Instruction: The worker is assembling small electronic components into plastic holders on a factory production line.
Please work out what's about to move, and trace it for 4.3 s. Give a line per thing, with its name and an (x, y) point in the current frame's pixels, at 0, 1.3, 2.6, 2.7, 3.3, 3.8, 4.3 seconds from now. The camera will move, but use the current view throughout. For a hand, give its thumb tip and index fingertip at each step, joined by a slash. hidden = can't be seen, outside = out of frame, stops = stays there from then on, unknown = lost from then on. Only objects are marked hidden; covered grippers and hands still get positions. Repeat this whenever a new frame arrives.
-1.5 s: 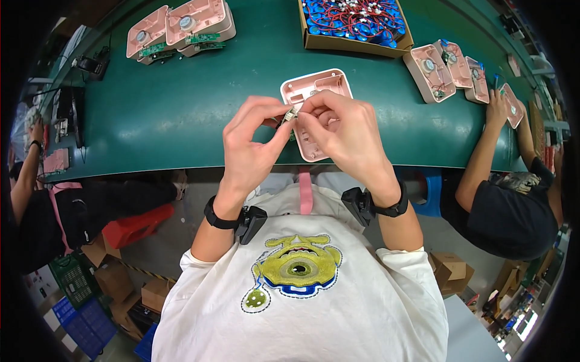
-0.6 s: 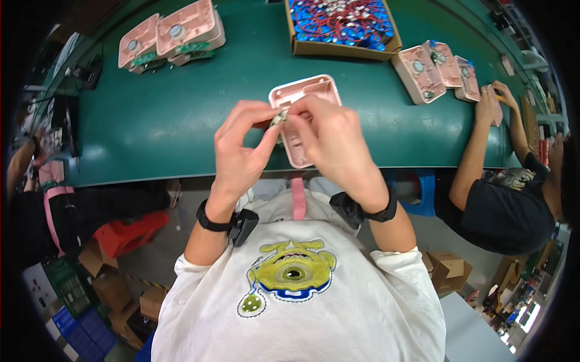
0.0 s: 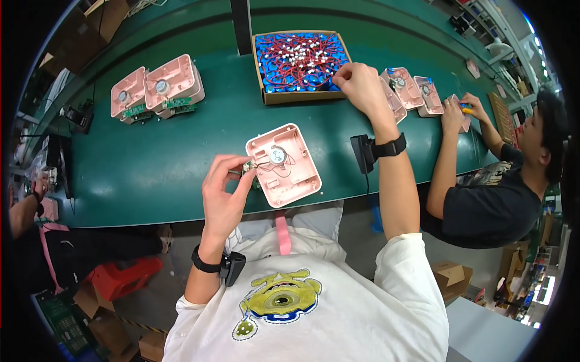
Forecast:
blue battery with wire lead: hidden (319, 129) hidden hidden hidden (296, 162) hidden
small green circuit board: (247, 167) (252, 165) (258, 162) (258, 161) (255, 164) (262, 169) (257, 171)
left hand: (252, 173)/(248, 160) (256, 172)/(253, 158) (260, 169)/(257, 154) (259, 169)/(257, 154) (257, 169)/(257, 155) (257, 173)/(260, 160) (251, 172)/(258, 162)
right hand: (341, 80)/(342, 77) (326, 108)/(317, 107) (271, 164)/(274, 160) (271, 164)/(274, 160) (269, 169)/(270, 163) (274, 164)/(273, 158) (275, 168)/(273, 163)

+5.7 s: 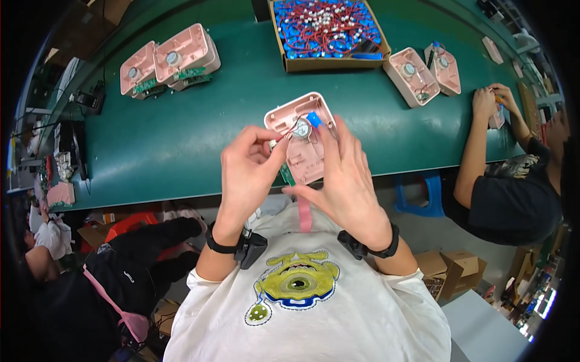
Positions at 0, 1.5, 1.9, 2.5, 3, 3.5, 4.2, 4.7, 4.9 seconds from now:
pink plastic speaker housing: (302, 138) (306, 132) (313, 136) (328, 129) (393, 89) (422, 82) stops
blue battery with wire lead: (315, 120) (292, 138) (293, 137) (302, 131) (371, 93) (404, 74) stops
small green circuit board: (274, 146) hidden (332, 151) (344, 143) (395, 113) (409, 105) (427, 96) stops
small green circuit board: (286, 174) (286, 174) (286, 174) (286, 174) (286, 174) (277, 154) (287, 141) stops
left hand: (284, 145)/(279, 142) (326, 172)/(320, 163) (320, 173)/(318, 164) (242, 161)/(245, 149) (266, 157)/(252, 130) (283, 160)/(261, 141) (294, 143)/(280, 131) stops
right hand: (300, 186)/(325, 122) (317, 140)/(306, 126) (336, 183)/(318, 128) (324, 161)/(347, 118) (382, 119)/(406, 90) (404, 109)/(422, 84) (344, 128)/(339, 119) (337, 121)/(328, 116) (322, 132)/(320, 128)

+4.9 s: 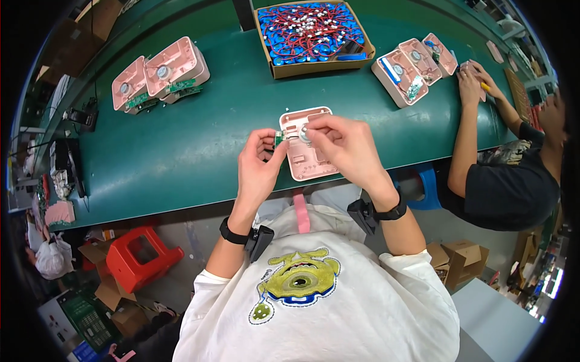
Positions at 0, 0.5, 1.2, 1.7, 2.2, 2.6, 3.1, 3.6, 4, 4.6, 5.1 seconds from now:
blue battery with wire lead: (352, 56) (352, 56) (352, 56) (352, 56) (351, 57) (348, 58) (352, 100) (333, 120) (307, 120) (324, 108) (323, 117)
small green circuit board: (279, 140) (281, 140) (285, 139) (279, 137) (275, 137) (274, 140) (275, 143) (278, 138) (283, 134) (287, 131) (289, 133)
right hand: (313, 133)/(310, 130) (298, 136)/(302, 135) (298, 136)/(298, 136) (301, 127)/(300, 123) (365, 43)/(365, 36) (359, 36)/(354, 36) (359, 45)/(352, 46) (322, 86)/(322, 88) (302, 96)/(305, 98) (304, 128)/(306, 127) (302, 131)/(305, 133)

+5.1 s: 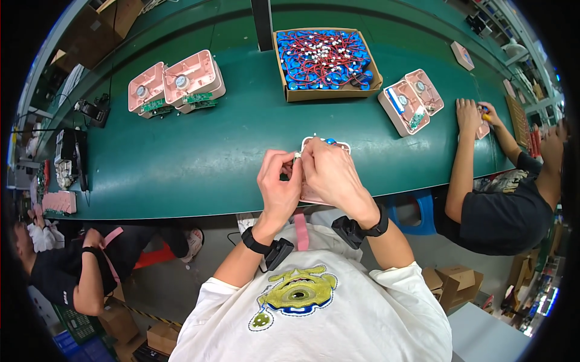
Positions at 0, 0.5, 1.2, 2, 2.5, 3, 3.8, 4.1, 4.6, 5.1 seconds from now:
pink plastic speaker housing: (323, 170) (323, 170) (323, 168) (318, 163) (322, 159) (321, 157) (321, 157) (321, 157) (325, 155) (368, 128)
blue battery with wire lead: (330, 142) (332, 141) (320, 142) (311, 152) (306, 152) (306, 152) (307, 152) (307, 152) (310, 154) (363, 135)
small green circuit board: (297, 156) (299, 156) (317, 187) (319, 182) (317, 179) (317, 179) (323, 180) (314, 178) (324, 178) (379, 149)
left hand: (297, 160)/(293, 157) (301, 159)/(297, 154) (313, 182)/(305, 179) (312, 198)/(305, 180) (308, 194)/(307, 180) (308, 192)/(307, 179) (306, 192)/(307, 182) (308, 189)/(304, 174) (309, 197)/(304, 170) (233, 158)/(233, 144)
right hand: (309, 154)/(312, 156) (307, 153)/(310, 153) (311, 200)/(339, 157) (318, 159)/(312, 145) (318, 172)/(308, 160) (322, 172)/(307, 155) (331, 189)/(327, 163) (326, 187)/(324, 172) (323, 195)/(330, 170) (367, 153)/(388, 139)

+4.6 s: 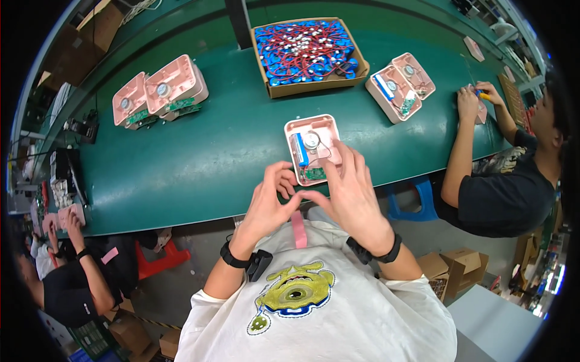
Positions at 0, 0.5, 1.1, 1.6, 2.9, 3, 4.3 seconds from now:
pink plastic speaker housing: (314, 149) (358, 117) (386, 94) stops
pink plastic speaker housing: (171, 84) (171, 84) (171, 84) (171, 84) (210, 108) (224, 111) (309, 167)
blue battery with wire lead: (299, 149) (353, 125) (380, 99) stops
small green circuit board: (315, 173) (371, 138) (388, 122) (400, 111) stops
small green circuit board: (180, 104) (180, 104) (180, 104) (179, 107) (200, 147) (211, 151) (280, 158)
left hand: (302, 193)/(295, 167) (222, 161)/(220, 147) (141, 87)/(137, 85) (178, 118)/(176, 102) (203, 137)/(190, 134) (211, 140)/(197, 136) (285, 163)/(280, 150)
right hand: (317, 190)/(321, 165) (359, 143)/(380, 127) (383, 117)/(408, 104) (329, 174)/(337, 149) (232, 146)/(226, 95) (243, 154)/(241, 101) (341, 128)/(332, 122)

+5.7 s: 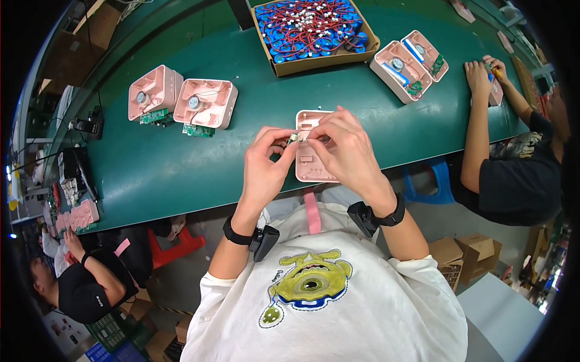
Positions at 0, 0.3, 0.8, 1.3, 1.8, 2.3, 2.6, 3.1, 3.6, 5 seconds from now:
blue battery with wire lead: hidden hidden hidden hidden hidden hidden (360, 42) (370, 96) (365, 130) hidden
right hand: (314, 142)/(317, 137) (311, 141)/(314, 136) (309, 142)/(313, 137) (311, 138)/(311, 135) (342, 96)/(343, 89) (349, 34)/(349, 27) (363, 16)/(354, 15) (383, 36)/(363, 37) (374, 85)/(358, 91) (315, 143)/(317, 139)

